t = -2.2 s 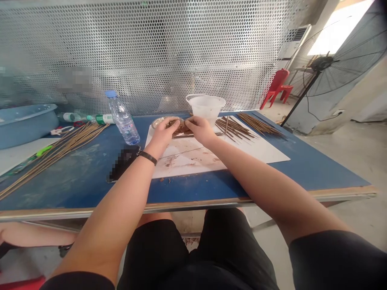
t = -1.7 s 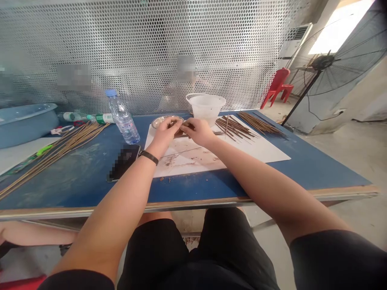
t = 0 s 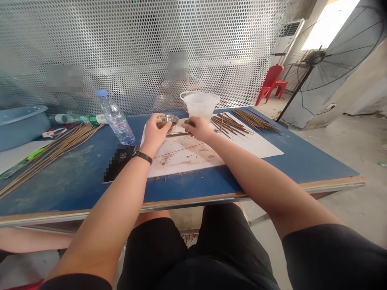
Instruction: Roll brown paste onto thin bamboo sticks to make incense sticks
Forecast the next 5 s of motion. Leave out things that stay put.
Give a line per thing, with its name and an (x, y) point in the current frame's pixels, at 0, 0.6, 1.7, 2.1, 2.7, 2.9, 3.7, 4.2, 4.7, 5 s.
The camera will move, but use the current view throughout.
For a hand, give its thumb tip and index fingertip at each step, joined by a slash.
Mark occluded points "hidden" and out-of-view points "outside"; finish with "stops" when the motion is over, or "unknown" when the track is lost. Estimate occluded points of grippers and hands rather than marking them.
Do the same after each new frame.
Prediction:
large lump of brown paste: (161, 124) (157, 112) hidden hidden hidden hidden hidden hidden hidden hidden
small piece of brown paste: (189, 122) (190, 122) (180, 128) (180, 130) (180, 128) (179, 127) (178, 124) stops
left hand: (171, 124)/(165, 118) (168, 115)/(154, 110) (183, 128)/(180, 129) (184, 132)/(181, 131) (182, 129)/(182, 131) (181, 128)/(180, 130) (182, 124)/(178, 128) (181, 125)/(177, 121) (180, 125)/(174, 126) (181, 126)/(174, 127)
right hand: (182, 126)/(187, 129) (181, 123)/(191, 129) (181, 131)/(178, 132) (180, 133)/(177, 133) (182, 127)/(180, 127) (181, 126)/(179, 127) (180, 126)/(179, 125) (181, 124)/(178, 123) (180, 125)/(179, 125) (181, 126)/(181, 128)

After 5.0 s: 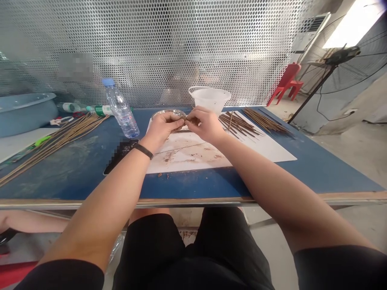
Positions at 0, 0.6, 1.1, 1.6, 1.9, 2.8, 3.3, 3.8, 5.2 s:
small piece of brown paste: (185, 119) (186, 122) (185, 122) (182, 121) (180, 119) (179, 117) (181, 120) (182, 124) (175, 120)
left hand: (187, 122)/(180, 123) (188, 123)/(181, 123) (187, 123)/(182, 125) (185, 118)/(180, 119) (183, 116)/(179, 115) (183, 114)/(179, 114) (183, 117)/(181, 119) (188, 121)/(183, 126) (180, 117)/(179, 117)
right hand: (187, 122)/(187, 124) (186, 124)/(189, 125) (185, 124)/(190, 126) (184, 121)/(185, 123) (194, 107)/(193, 109) (178, 121)/(180, 122) (184, 119)/(189, 122) (183, 127)/(184, 127) (204, 93)/(205, 95)

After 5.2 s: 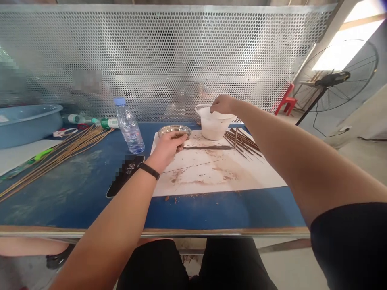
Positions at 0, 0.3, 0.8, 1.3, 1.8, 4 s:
small piece of brown paste: (183, 139) (191, 139) (201, 143) (203, 146) (207, 145) (198, 146)
left hand: (189, 136)/(188, 136) (197, 137)/(194, 138) (204, 143)/(199, 142) (205, 149)/(202, 146) (209, 149)/(204, 147) unknown
right hand: (211, 112)/(212, 113) (206, 134)/(199, 135) (204, 150)/(197, 148) (202, 150)/(210, 152) (205, 150)/(212, 152) (203, 158)/(196, 155)

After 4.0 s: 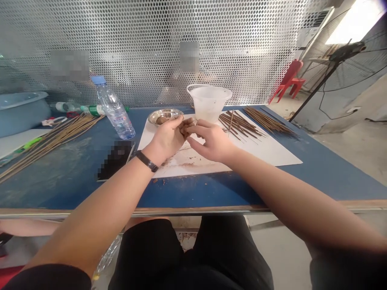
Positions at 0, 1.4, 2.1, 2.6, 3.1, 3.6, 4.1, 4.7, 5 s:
small piece of brown paste: (186, 127) (184, 126) (185, 128) (183, 127) (183, 128) (184, 129) (188, 127) (194, 123) (194, 122)
right hand: (191, 140)/(184, 137) (188, 145)/(182, 137) (191, 137)/(200, 132) (197, 139)/(204, 136) (194, 141)/(203, 139) (183, 138)/(195, 147) (191, 130)/(190, 132) (195, 125)/(191, 120) (197, 123)/(194, 116)

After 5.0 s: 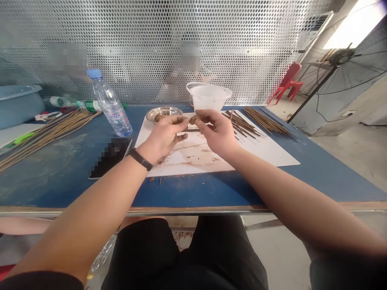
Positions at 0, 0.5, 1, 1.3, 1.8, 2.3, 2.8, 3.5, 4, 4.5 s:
small piece of brown paste: (193, 120) (191, 122) (192, 124) (192, 127) (191, 128) (191, 132) (191, 130) (193, 128) (195, 132) (179, 129)
left hand: (195, 121)/(188, 124) (196, 119)/(189, 124) (198, 123)/(193, 130) (196, 134)/(196, 133) (192, 132)/(191, 138) (191, 132)/(191, 138) (194, 128)/(194, 133) (190, 126)/(193, 127) (192, 128)/(194, 128) (181, 123)/(183, 121)
right hand: (195, 122)/(193, 114) (194, 125)/(189, 120) (196, 124)/(190, 125) (194, 128)/(192, 131) (194, 129)/(194, 132) (194, 131)/(191, 136) (193, 130)/(192, 134) (192, 122)/(204, 126) (198, 116)/(206, 123) (197, 126)/(203, 125)

